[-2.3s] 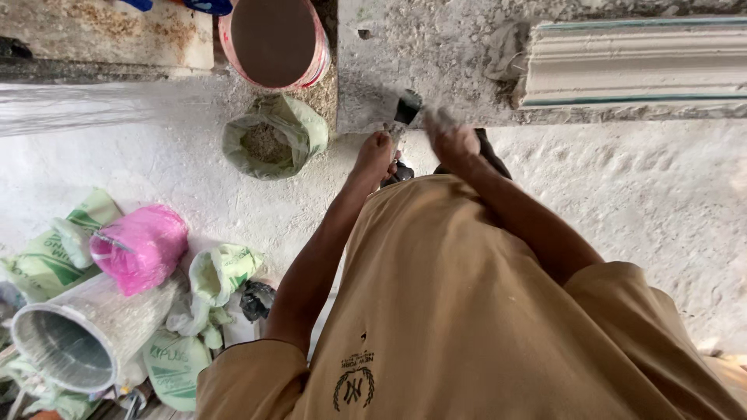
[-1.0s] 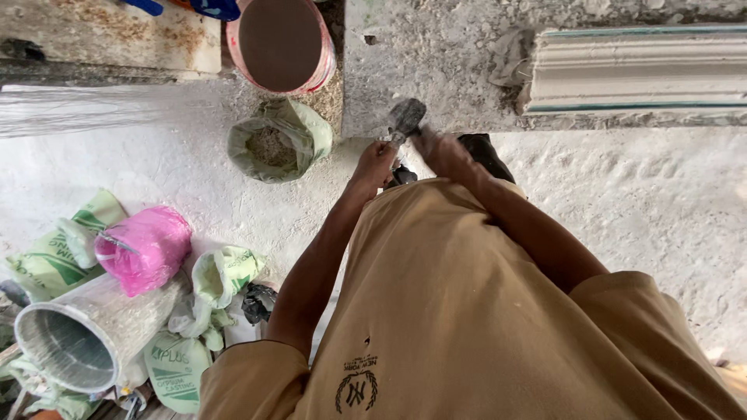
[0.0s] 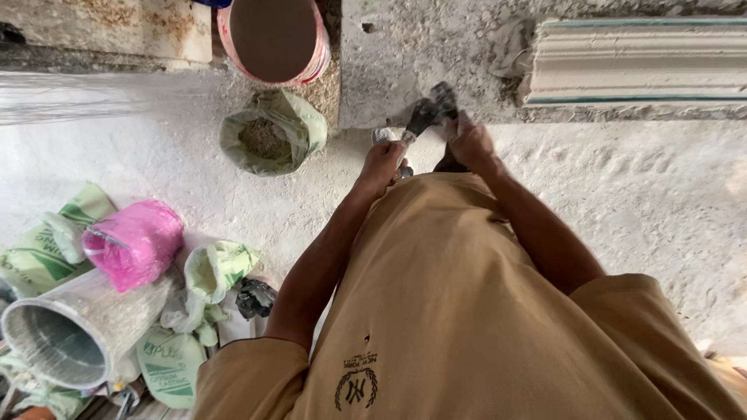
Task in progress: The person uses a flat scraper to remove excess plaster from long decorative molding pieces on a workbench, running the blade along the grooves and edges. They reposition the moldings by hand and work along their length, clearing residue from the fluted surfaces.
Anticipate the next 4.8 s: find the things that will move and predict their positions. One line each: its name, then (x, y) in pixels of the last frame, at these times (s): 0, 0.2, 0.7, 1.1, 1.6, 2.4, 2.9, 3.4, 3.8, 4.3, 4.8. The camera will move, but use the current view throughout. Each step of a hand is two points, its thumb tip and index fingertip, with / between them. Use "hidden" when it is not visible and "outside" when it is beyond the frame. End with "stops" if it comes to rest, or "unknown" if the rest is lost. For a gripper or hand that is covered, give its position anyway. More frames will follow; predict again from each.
putty knife with pale plaster-coated handle: (411, 133) (411, 132) (406, 113) (412, 127) (407, 126) (409, 116) (408, 106) (397, 110) (394, 116) (400, 117) (405, 113)
scraper with red-tipped wooden handle: (452, 114) (444, 118) (463, 98) (422, 134) (439, 122) (460, 97) (424, 125) (417, 95) (422, 115) (421, 123) (441, 97)
left hand: (401, 143)/(406, 149) (403, 142)/(407, 150) (399, 131)/(394, 119) (410, 149)/(397, 137) (406, 147)/(395, 131) (406, 140)/(396, 127) (403, 138)/(400, 140) (384, 119)/(390, 130) (380, 127)/(399, 134) (384, 125)/(402, 131) (383, 118)/(402, 131)
right hand: (440, 132)/(445, 125) (438, 131)/(443, 127) (461, 94)/(454, 77) (441, 132)/(436, 120) (452, 133)/(443, 127) (456, 109)/(462, 116) (436, 119)/(444, 118) (426, 112)/(439, 113) (427, 117)/(432, 109) (434, 114)/(442, 117) (436, 119)/(441, 120)

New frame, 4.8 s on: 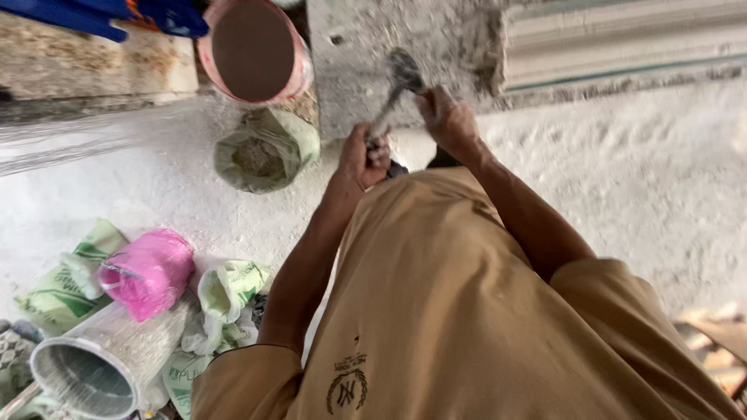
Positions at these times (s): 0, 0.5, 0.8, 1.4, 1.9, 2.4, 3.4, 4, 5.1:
putty knife with pale plaster-coated handle: (386, 111) (372, 106) (369, 103) (419, 65) outside outside hidden (475, 89) (517, 82)
scraper with red-tipped wooden handle: (420, 91) (403, 102) (424, 88) (533, 64) outside hidden hidden hidden hidden
left hand: (366, 119)/(385, 129) (366, 116)/(379, 125) (360, 122)/(367, 125) (407, 81)/(420, 102) (528, 9)/(518, 31) (555, 22)/(534, 15) (477, 125)/(471, 109) (471, 113)/(466, 85) (470, 94)/(450, 55)
right hand: (418, 113)/(423, 114) (400, 113)/(407, 109) (418, 97)/(420, 97) (519, 88)/(520, 78) outside outside (561, 114)/(552, 109) (492, 93)/(491, 94) (534, 94)/(507, 74)

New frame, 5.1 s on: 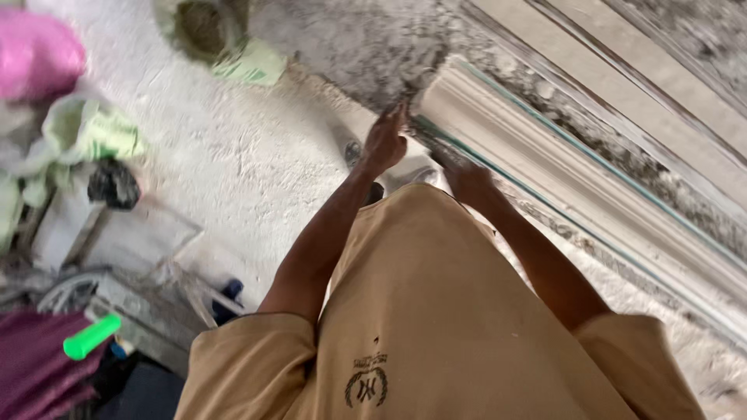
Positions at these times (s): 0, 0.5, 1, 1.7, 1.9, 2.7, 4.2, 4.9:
putty knife with pale plaster-coated handle: (437, 152) (414, 120) (429, 126) (511, 207) (494, 200) (446, 235) (479, 242) (483, 243)
left hand: (401, 132)/(405, 90) (401, 101)/(397, 68) (408, 115)/(403, 72) (401, 125)/(404, 105) (400, 131)/(405, 109) (409, 160)/(448, 135) (406, 170)/(446, 149) (404, 167)/(439, 148)
right hand: (441, 170)/(434, 140) (416, 135)/(406, 106) (424, 133)/(429, 124) (511, 205)/(507, 217) (489, 194)/(491, 202) (461, 220)/(468, 216) (505, 240)/(490, 228) (495, 243)/(486, 228)

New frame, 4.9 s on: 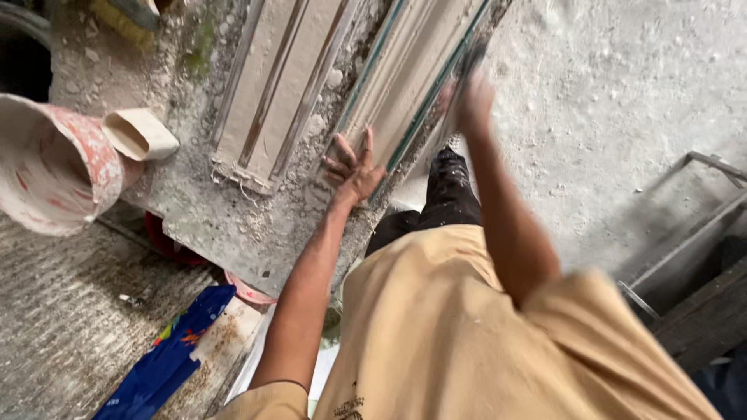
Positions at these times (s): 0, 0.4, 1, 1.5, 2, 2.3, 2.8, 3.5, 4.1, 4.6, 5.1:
putty knife with pale plaster-coated handle: (468, 72) (483, 53) (439, 118) (466, 109) (479, 45) outside outside outside (460, 82) (495, 15) outside
left hand: (389, 165)/(368, 128) (388, 168)/(367, 131) (384, 151)/(364, 119) (424, 54)/(411, 14) (422, 58)/(409, 23) (436, 31)/outside outside outside outside outside outside
right hand: (467, 56)/(448, 70) (480, 42)/(452, 64) (466, 77)/(441, 85) (481, 80)/(453, 100) (478, 30)/(492, 22) outside outside outside (478, 40)/(468, 44) (492, 2)/(490, 10) outside

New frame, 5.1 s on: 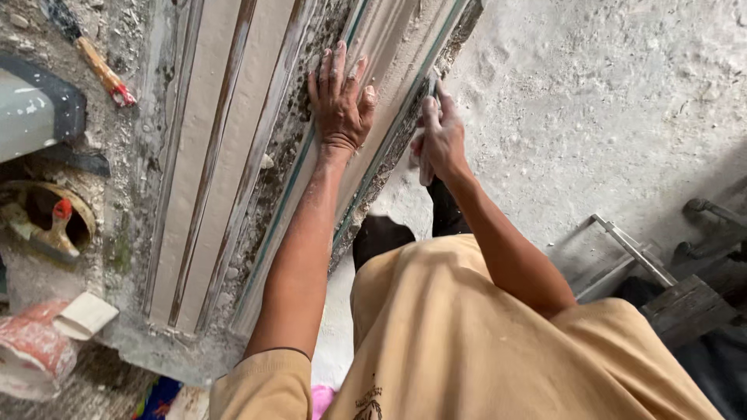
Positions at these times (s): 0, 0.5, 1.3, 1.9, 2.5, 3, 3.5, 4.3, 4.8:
putty knife with pale plaster-coated handle: (430, 107) outside (432, 93) outside outside outside outside outside outside
left hand: (372, 83)/(364, 48) (373, 88)/(367, 53) (377, 68)/(365, 36) outside outside outside outside outside outside
right hand: (422, 118)/(433, 101) outside (428, 75)/(450, 46) outside outside outside outside outside outside

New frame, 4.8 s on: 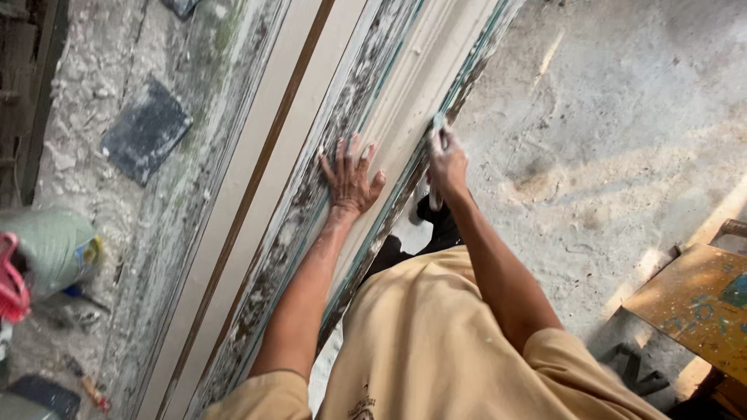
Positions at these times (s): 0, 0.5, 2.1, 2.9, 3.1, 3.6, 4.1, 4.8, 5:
putty knife with pale plaster-coated handle: (438, 140) (509, 35) (429, 159) (483, 50) outside outside outside outside outside
left hand: (388, 162)/(376, 129) (424, 117)/(406, 84) (420, 146)/(400, 96) (408, 159)/(386, 113) (408, 159)/(385, 109) (483, 10)/outside outside outside outside
right hand: (433, 107)/(445, 97) outside (439, 100)/(436, 92) (490, 12)/(478, 32) outside outside outside outside outside

